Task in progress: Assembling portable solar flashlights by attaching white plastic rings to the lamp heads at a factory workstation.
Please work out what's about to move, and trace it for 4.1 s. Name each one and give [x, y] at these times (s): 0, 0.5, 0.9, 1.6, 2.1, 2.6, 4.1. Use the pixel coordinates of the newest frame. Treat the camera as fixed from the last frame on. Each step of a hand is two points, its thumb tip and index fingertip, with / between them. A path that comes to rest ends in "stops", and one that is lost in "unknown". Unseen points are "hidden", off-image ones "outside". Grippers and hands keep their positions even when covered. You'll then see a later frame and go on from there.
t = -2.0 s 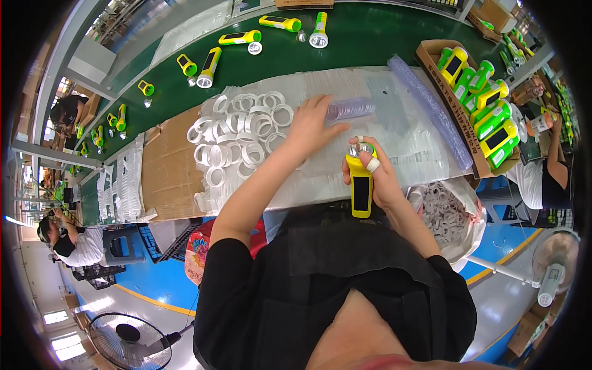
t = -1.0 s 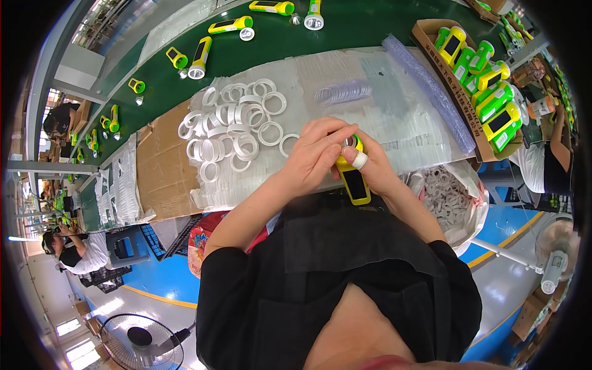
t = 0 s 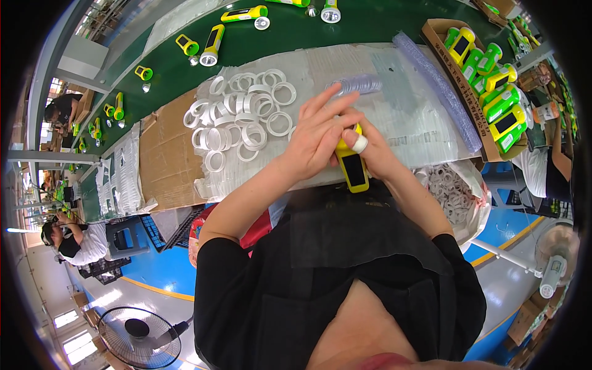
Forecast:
yellow and green solar flashlight: [352, 162] [354, 122] [354, 127] [368, 122] [370, 126] [371, 125] [186, 57]
yellow and green solar flashlight: [291, 2] [291, 2] [291, 2] [291, 2] [291, 2] [291, 2] outside
white plastic ring: [297, 135] [305, 121] [339, 92] [378, 94] [381, 99] [383, 97] [158, 76]
left hand: [338, 129]/[357, 109] [309, 137]/[315, 112] [345, 116]/[343, 92] [378, 123]/[373, 93] [381, 120]/[376, 95] [386, 118]/[381, 95] [170, 65]/[165, 66]
right hand: [343, 128]/[331, 116] [345, 103]/[340, 85] [344, 110]/[337, 88] [391, 112]/[379, 86] [379, 125]/[390, 91] [377, 104]/[401, 86] [324, 13]/outside

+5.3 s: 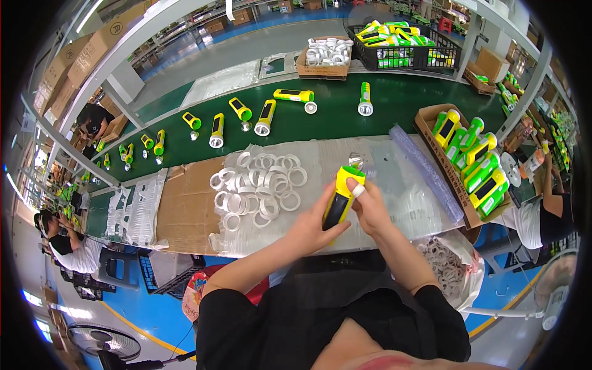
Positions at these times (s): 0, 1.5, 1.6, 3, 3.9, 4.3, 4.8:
yellow and green solar flashlight: [342, 197] [361, 228] [361, 228] [341, 199] [346, 204] [356, 205] [357, 212]
white plastic ring: [297, 176] [297, 176] [297, 176] [298, 174] [344, 178] [363, 181] [367, 183]
left hand: [344, 220]/[335, 183] [337, 188]/[334, 166] [337, 188]/[334, 166] [301, 184]/[306, 161] [346, 204]/[349, 181] [366, 202]/[360, 180] [373, 199]/[369, 179]
right hand: [350, 181]/[340, 177] [364, 205]/[355, 197] [364, 205]/[355, 198] [337, 187]/[335, 172] [351, 190]/[354, 164] [372, 194]/[369, 173] [367, 196]/[374, 169]

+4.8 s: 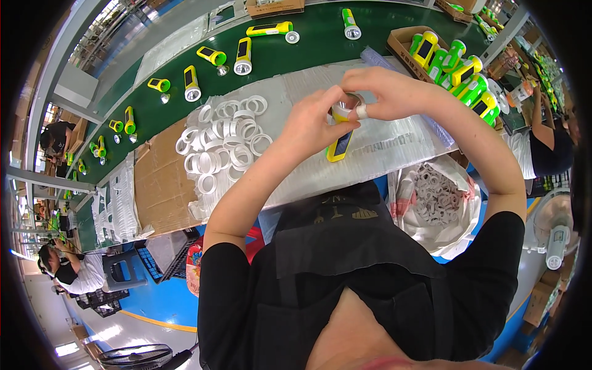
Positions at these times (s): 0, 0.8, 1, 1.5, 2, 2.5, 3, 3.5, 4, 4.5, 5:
yellow and green solar flashlight: [341, 136] [338, 138] [338, 139] [338, 135] [318, 149] [194, 80] [184, 66] [189, 75] stops
yellow and green solar flashlight: [269, 30] [269, 30] [269, 30] [269, 30] [269, 30] [269, 30] [264, 10] [212, 33] [315, 169] [334, 176] [386, 156]
white plastic ring: [347, 105] [343, 101] [345, 101] [345, 99] [317, 117] [165, 92] [175, 90] [186, 88] stops
left hand: [356, 125]/[347, 102] [354, 120]/[344, 101] [355, 121]/[344, 101] [354, 120]/[344, 98] [339, 124]/[330, 111] [176, 83]/[171, 83] [200, 77]/[191, 69] [291, 102]/[280, 65] [291, 128]/[296, 113] [323, 148]/[336, 143] [354, 126]/[357, 101]
right hand: [349, 120]/[352, 91] [342, 111]/[363, 89] [339, 112]/[356, 91] [340, 109]/[355, 89] [314, 170]/[316, 160] [294, 54]/[301, 45] [302, 33]/[302, 19] [320, 84]/[316, 56] [324, 162]/[305, 146] [324, 160]/[313, 146] [365, 144]/[351, 134]

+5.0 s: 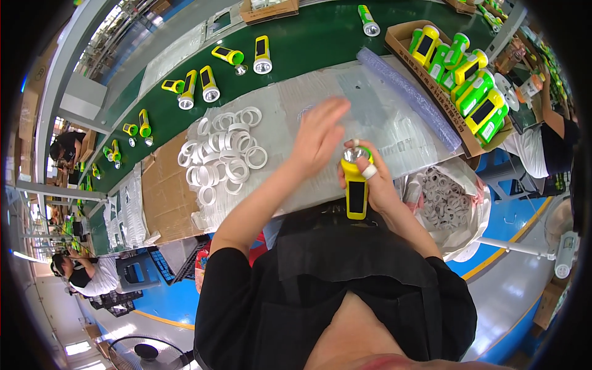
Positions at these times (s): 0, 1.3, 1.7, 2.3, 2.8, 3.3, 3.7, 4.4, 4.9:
yellow and green solar flashlight: [357, 183] [343, 182] [326, 185] [299, 175] [300, 143] [300, 145] [304, 146] [313, 145] [314, 149]
white plastic ring: [251, 117] [251, 117] [251, 117] [251, 117] [254, 111] [283, 115] [292, 118] [325, 115] [326, 113]
left hand: [347, 135]/[350, 108] [292, 138]/[289, 114] [314, 168]/[321, 142] [291, 161]/[301, 134] [257, 124]/[258, 97] [291, 139]/[287, 115] [298, 145]/[296, 119] [333, 135]/[323, 112] [334, 131]/[322, 111]
right hand: [358, 155]/[345, 143] [346, 156]/[331, 145] [318, 164]/[309, 152] [298, 162]/[288, 139] [295, 128]/[289, 113] [292, 127]/[285, 110] [297, 125]/[291, 99] [339, 125]/[324, 105] [326, 122]/[338, 98]

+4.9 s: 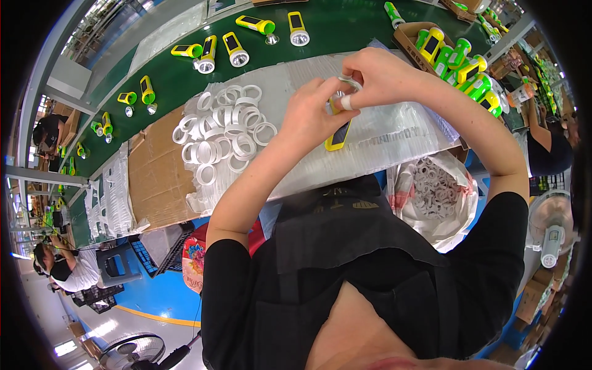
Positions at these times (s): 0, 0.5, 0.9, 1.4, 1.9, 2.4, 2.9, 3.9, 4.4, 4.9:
yellow and green solar flashlight: [339, 125] [340, 126] [337, 121] [326, 145] [196, 73] [186, 64] stops
yellow and green solar flashlight: [255, 24] [255, 24] [255, 24] [255, 24] [255, 24] [256, 9] [283, 59] [335, 162] [354, 138] [350, 143]
white plastic ring: [345, 93] [348, 92] [343, 87] [318, 107] [164, 83] [184, 77] stops
left hand: [352, 111]/[345, 91] [358, 108]/[349, 86] [353, 104]/[346, 82] [345, 127]/[333, 108] [174, 73]/[167, 72] [220, 58]/[207, 37] [299, 111]/[280, 68] [319, 154]/[328, 130] [300, 115]/[289, 91] [322, 135]/[330, 114]
right hand: [347, 101]/[359, 81] [345, 96]/[358, 79] [339, 92]/[356, 75] [317, 171]/[313, 159] [273, 52]/[280, 40] [280, 30]/[286, 18] [314, 109]/[317, 91] [311, 152]/[304, 137] [345, 122]/[332, 115] [332, 133]/[319, 125]

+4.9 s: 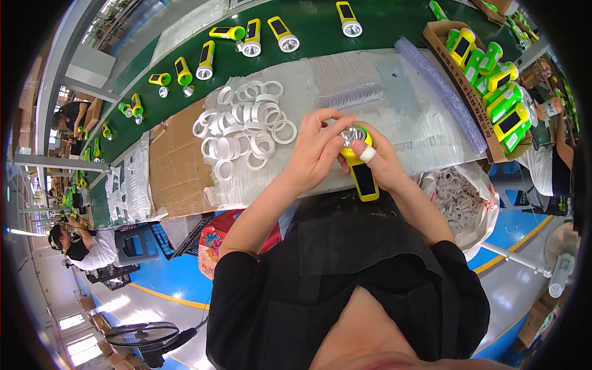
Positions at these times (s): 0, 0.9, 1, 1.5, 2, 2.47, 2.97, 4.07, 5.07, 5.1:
yellow and green solar flashlight: [360, 166] [352, 121] [353, 122] [350, 128] [355, 130] [363, 130] [366, 132] [331, 38] [337, 11] [337, 11]
yellow and green solar flashlight: [227, 32] [227, 32] [227, 32] [227, 32] [227, 32] [227, 32] [227, 32] [227, 32] [343, 90] [345, 95]
white plastic ring: [273, 90] [275, 90] [275, 90] [333, 92] [351, 95] [368, 100] [373, 96] [338, 64] [340, 23] [340, 23]
left hand: [341, 140]/[351, 118] [294, 82]/[287, 60] [282, 96]/[275, 82] [336, 118]/[335, 96] [349, 123]/[350, 95] [374, 122]/[365, 98] [379, 117]/[371, 95] [318, 58]/[314, 27] [329, 77]/[325, 62] [331, 94]/[327, 74]
right hand: [352, 139]/[340, 128] [347, 99]/[341, 84] [345, 100]/[340, 85] [341, 102]/[333, 85] [360, 110]/[358, 76] [381, 111]/[375, 90] [372, 103]/[381, 76] [335, 44]/[322, 33] [336, 97]/[314, 55] [340, 106]/[320, 63]

